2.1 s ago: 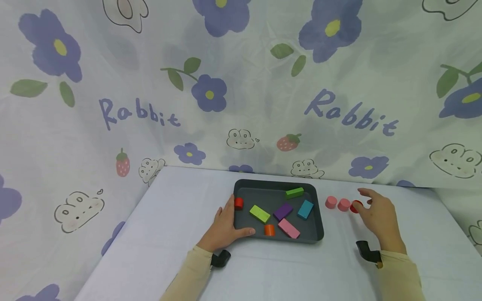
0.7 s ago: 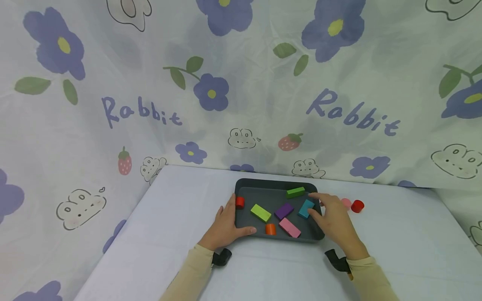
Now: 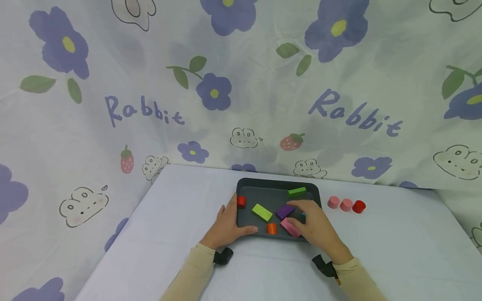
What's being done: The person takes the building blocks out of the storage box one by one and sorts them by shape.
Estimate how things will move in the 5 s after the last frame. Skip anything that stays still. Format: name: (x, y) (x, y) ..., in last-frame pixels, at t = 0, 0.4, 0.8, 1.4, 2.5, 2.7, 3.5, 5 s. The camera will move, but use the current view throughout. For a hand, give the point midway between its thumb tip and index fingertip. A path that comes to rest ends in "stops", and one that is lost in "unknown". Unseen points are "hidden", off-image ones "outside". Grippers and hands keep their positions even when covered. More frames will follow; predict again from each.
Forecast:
orange cylinder block: (272, 228) (272, 228) (272, 228) (272, 229) (279, 223) (279, 220) (290, 214) (332, 198)
right hand: (280, 215) (271, 219) (265, 224) (262, 230) (267, 226) (268, 224) (280, 217) (324, 200)

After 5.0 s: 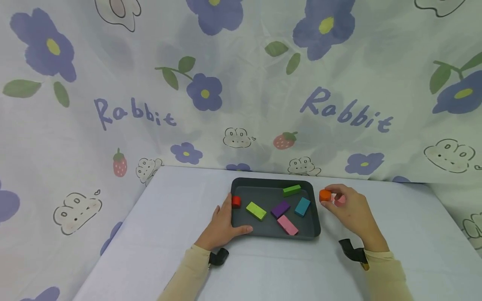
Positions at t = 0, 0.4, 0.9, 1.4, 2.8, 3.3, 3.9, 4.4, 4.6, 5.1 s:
orange cylinder block: (325, 196) (340, 191) (350, 191) (359, 191) (367, 198) (366, 201) stops
right hand: (318, 197) (332, 191) (343, 191) (351, 192) (362, 199) (361, 203) (361, 205) (362, 203) (361, 201) (352, 196)

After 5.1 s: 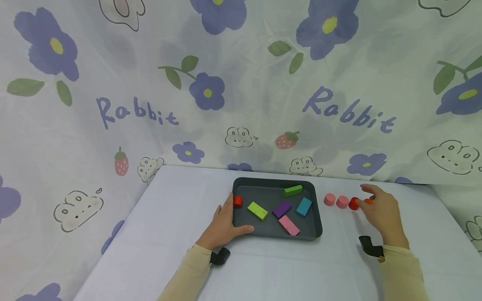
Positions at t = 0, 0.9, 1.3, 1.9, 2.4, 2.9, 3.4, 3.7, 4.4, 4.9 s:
right hand: (354, 196) (319, 194) (296, 195) (263, 190) (251, 187) (238, 191) (233, 199) (231, 201) (227, 202) (226, 203)

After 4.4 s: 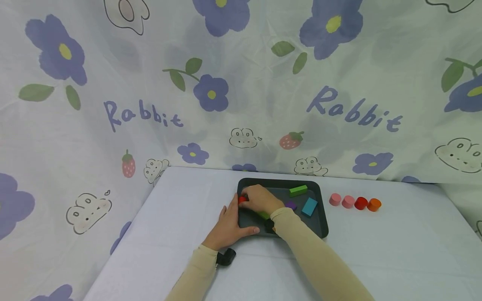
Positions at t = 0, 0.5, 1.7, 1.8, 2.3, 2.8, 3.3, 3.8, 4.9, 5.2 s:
red rounded block: (242, 200) (243, 200) (258, 196) (260, 194) (267, 193) (278, 193) (292, 194) (306, 197) (341, 196) (353, 194)
right hand: (232, 202) (231, 203) (249, 197) (250, 197) (258, 196) (268, 195) (282, 198) (297, 199) (333, 197) (344, 196)

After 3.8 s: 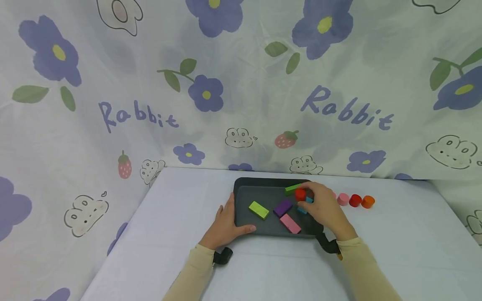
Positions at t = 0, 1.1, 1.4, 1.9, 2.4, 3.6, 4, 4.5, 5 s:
red rounded block: (300, 195) (335, 193) (346, 192) (361, 190) (374, 191) (383, 201) (382, 204) stops
right hand: (292, 197) (327, 195) (338, 194) (354, 193) (367, 193) (379, 202) (379, 205) (379, 204) (372, 193)

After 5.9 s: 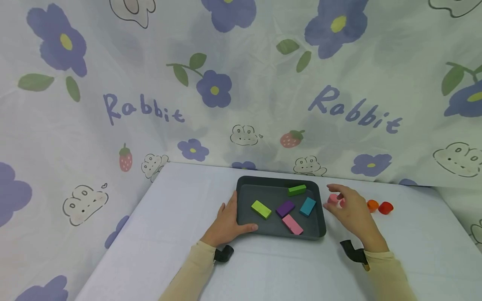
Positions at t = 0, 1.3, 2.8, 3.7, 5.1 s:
pink rectangular block: (293, 224) (293, 224) (292, 221) (293, 221) (315, 210)
right hand: (319, 197) (286, 219) (284, 224) (285, 223) (307, 211)

